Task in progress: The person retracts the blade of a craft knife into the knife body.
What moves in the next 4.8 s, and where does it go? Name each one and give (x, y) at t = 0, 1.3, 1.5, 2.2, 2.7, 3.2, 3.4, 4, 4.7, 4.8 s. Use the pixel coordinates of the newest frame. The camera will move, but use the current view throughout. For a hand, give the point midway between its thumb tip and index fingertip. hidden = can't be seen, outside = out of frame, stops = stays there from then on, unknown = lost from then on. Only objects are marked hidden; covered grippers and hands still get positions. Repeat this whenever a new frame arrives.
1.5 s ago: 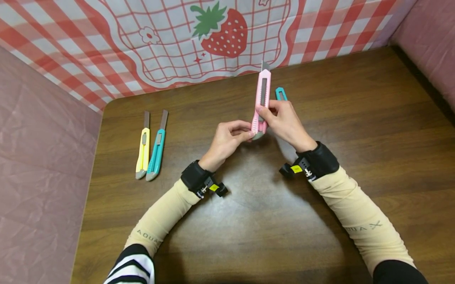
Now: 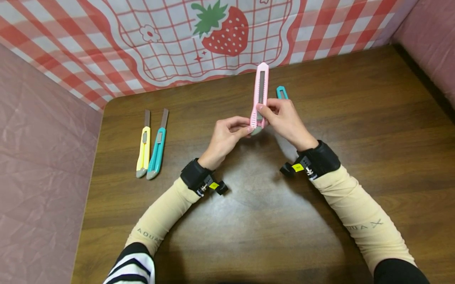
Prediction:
pink craft knife: (260, 98) (258, 96) (258, 96) (262, 99) (268, 107) (266, 112) stops
right hand: (261, 109) (258, 111) (259, 110) (264, 109) (271, 114) stops

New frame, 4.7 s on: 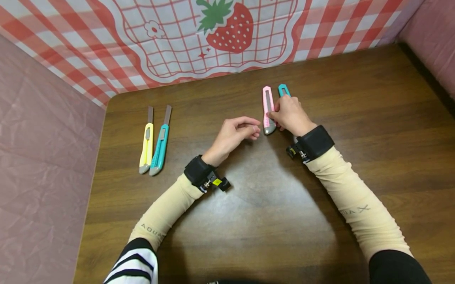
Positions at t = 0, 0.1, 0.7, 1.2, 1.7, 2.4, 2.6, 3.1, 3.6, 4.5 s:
teal craft knife: (162, 145) (162, 145) (162, 145) (162, 145) (160, 145) (167, 149) (169, 148) (201, 140) (231, 140) (256, 119)
left hand: (262, 126) (262, 126) (216, 117) (169, 124) (169, 136) (174, 142) (178, 141) (212, 128) (242, 129) (254, 147)
right hand: (275, 115) (275, 115) (261, 115) (254, 119) (253, 120) (256, 117) (257, 117) (251, 121) (240, 130) (263, 107)

